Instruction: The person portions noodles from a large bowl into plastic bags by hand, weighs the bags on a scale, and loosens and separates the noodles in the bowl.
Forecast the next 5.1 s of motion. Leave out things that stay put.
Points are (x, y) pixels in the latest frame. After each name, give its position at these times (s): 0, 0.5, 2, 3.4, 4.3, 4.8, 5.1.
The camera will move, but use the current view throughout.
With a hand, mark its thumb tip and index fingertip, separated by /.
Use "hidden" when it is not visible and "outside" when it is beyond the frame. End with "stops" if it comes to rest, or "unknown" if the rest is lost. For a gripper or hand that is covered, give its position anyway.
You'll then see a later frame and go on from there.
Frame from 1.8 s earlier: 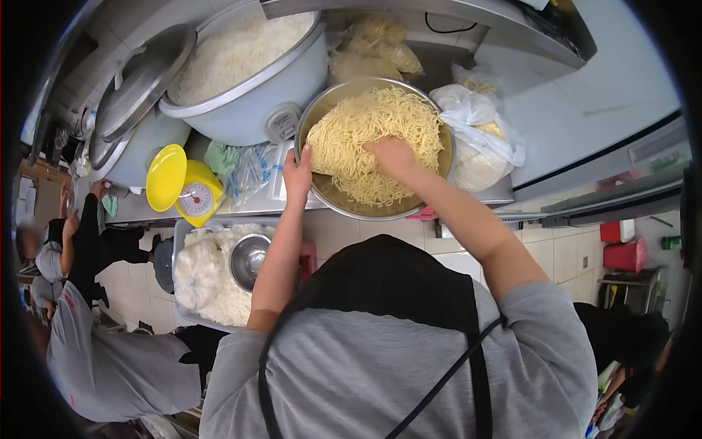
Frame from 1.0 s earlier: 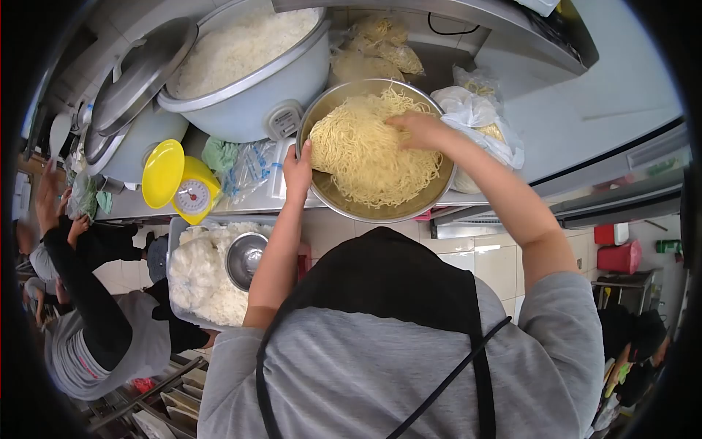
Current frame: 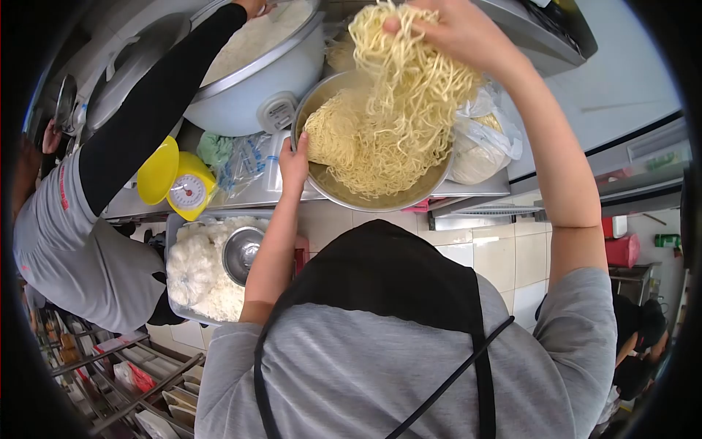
yellow noodles: (404, 93) (395, 112) (393, 114) (406, 109) (390, 124) (395, 132) (395, 134)
left hand: (305, 133)/(304, 138) (304, 133)/(304, 139) (303, 134)/(304, 138) (304, 134)/(303, 138) (381, 89)/(383, 90) (397, 104)/(391, 97) (395, 104)/(395, 84)
right hand: (406, 64)/(393, 39) (429, 29)/(412, 20) (432, 93)/(407, 86) (438, 24)/(428, 19) (414, 111)/(412, 96) (410, 106)/(412, 95) (431, 95)/(421, 86)

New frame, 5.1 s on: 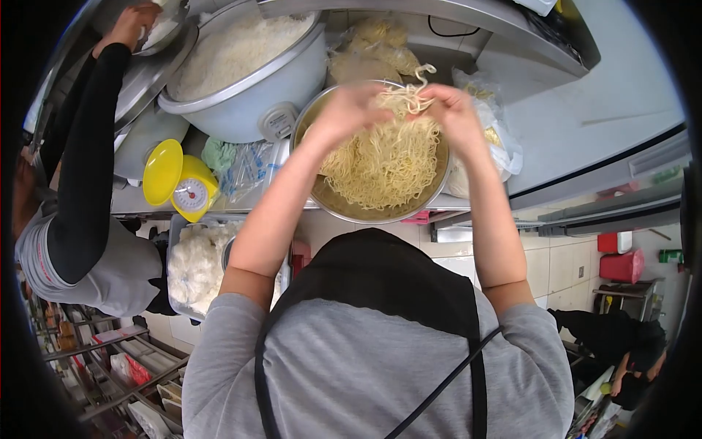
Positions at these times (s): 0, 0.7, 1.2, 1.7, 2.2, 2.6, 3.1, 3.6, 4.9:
yellow noodles: (386, 148) (387, 138) (396, 110) (377, 147) (387, 147) (376, 154) (379, 144) (385, 133) (384, 122)
left hand: (386, 118)/(388, 98) (297, 95)/(298, 90) (334, 119)/(322, 111) (350, 140)/(345, 123) (382, 147)/(397, 110) (363, 180)/(354, 130) (368, 150)/(366, 107) (384, 120)/(381, 77) (334, 113)/(333, 84)
right hand: (422, 110)/(413, 100) (397, 84)/(390, 62) (433, 36)/(435, 14) (391, 194)/(376, 171) (437, 153)/(431, 146) (385, 161)/(370, 124) (397, 152)/(388, 115) (392, 88)/(383, 68) (404, 69)/(393, 42)

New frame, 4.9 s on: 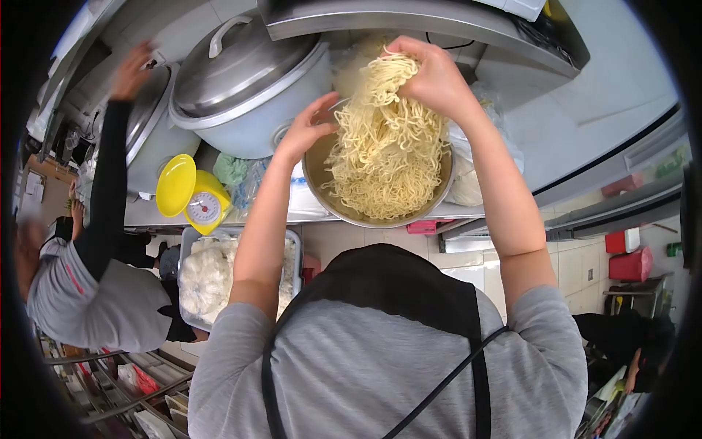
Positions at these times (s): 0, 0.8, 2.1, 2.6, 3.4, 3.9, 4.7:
yellow noodles: (387, 134) (384, 161) (381, 173) (384, 150) (378, 165) (379, 117) (362, 139)
left hand: (341, 128)/(339, 101) (345, 137)/(346, 131) (366, 136)/(364, 123) (374, 92)/(375, 84) (339, 143)/(345, 129) (326, 129)/(328, 112) (357, 91)/(355, 59)
right hand: (403, 84)/(392, 60) (364, 171)/(361, 157) (394, 148)/(387, 130) (401, 88)/(391, 76) (397, 148)/(380, 139) (399, 39)/(396, 29) (368, 104)/(362, 70)

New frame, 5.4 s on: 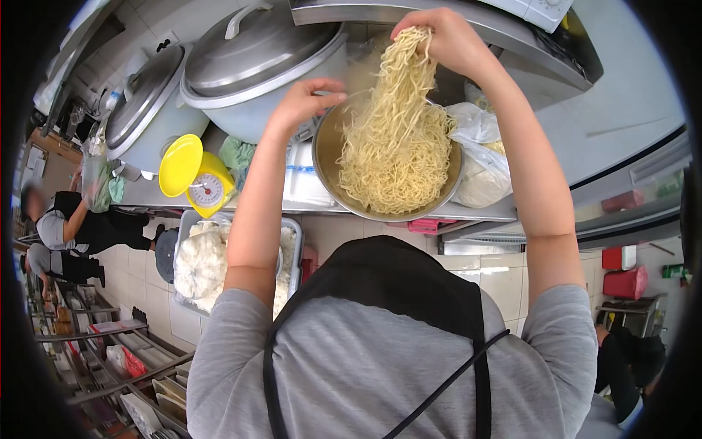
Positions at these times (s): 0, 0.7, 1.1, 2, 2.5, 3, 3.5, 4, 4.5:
yellow noodles: (399, 126) (383, 145) (389, 98) (394, 143) (397, 120) (380, 152) stops
green cloth: (237, 155) (237, 155) (237, 155) (237, 155) (237, 155) (226, 147) (234, 141) (272, 151) (248, 180)
left hand: (342, 97)/(342, 89) (367, 95)/(366, 81) (343, 39)/(349, 26) (360, 126)/(360, 111) (338, 118)/(340, 101) (250, 143)/(242, 143) (233, 150)/(227, 139) (270, 141)/(265, 144) (296, 159)/(295, 158)
right hand: (417, 34)/(403, 26) (390, 107)/(385, 79) (409, 30)/(406, 19) (418, 103)/(409, 81) (398, 56)/(398, 37) (400, 113)/(395, 101) (353, 134)/(349, 125) (311, 161)/(305, 150) (396, 162)/(392, 155)

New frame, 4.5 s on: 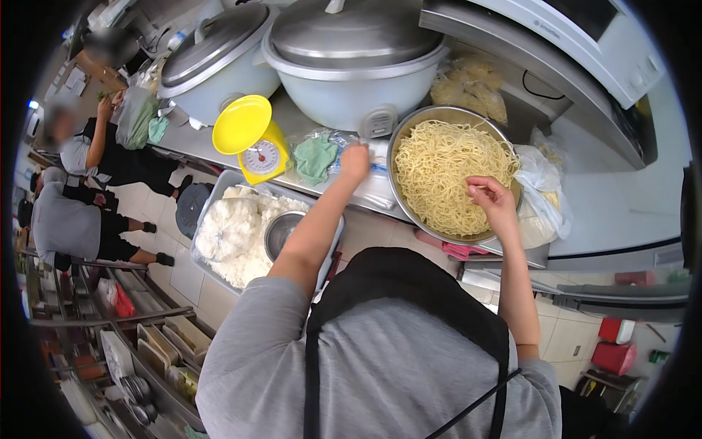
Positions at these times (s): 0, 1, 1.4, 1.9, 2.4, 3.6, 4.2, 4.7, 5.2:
yellow noodles: (452, 176) (452, 176) (452, 176) (452, 176) (452, 176) (452, 176) (464, 179) (488, 140) (483, 158)
clear plastic bag: hidden (366, 169) (353, 152) (336, 153) (278, 148) (402, 180) (428, 151) (348, 158) (348, 153)
left hand: (364, 153)/(363, 152) (385, 183)/(385, 174) (332, 142)/(334, 143) (315, 142)/(317, 137) (237, 142)/(242, 134) (411, 170)/(409, 171) (403, 172)/(405, 154) (332, 173)/(331, 160) (333, 179)/(330, 159)
right hand: (473, 189)/(469, 181) (457, 178)/(457, 170) (397, 160)/(395, 152) (352, 171)/(355, 167) (350, 177)/(347, 160) (442, 199)/(453, 192) (463, 159)/(470, 136) (509, 111)/(506, 74) (500, 120)/(494, 104)

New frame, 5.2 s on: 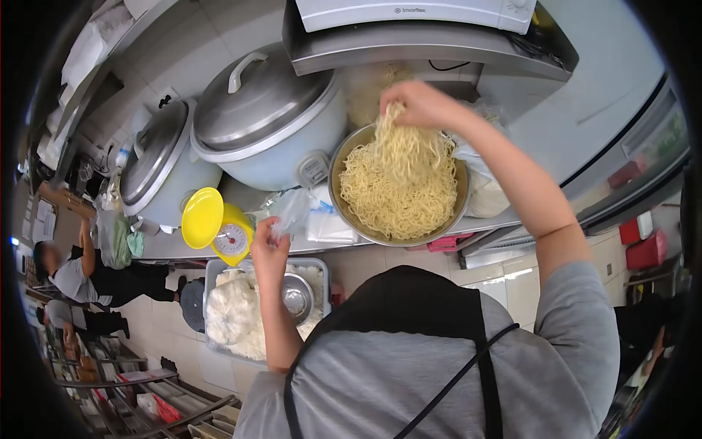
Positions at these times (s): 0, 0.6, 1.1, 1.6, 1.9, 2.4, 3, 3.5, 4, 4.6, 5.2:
yellow noodles: (406, 159) (400, 178) (407, 143) (419, 69) (397, 178) (403, 181) (404, 194) stops
clear plastic bag: (290, 211) (322, 187) (341, 159) (357, 135) (390, 129) (390, 131) (376, 153) (374, 166) (368, 169) (371, 158) (218, 182)
left hand: (286, 238)/(277, 222) (304, 194)/(302, 188) unknown
right hand: (398, 120)/(388, 109) (405, 175)/(391, 147) unknown

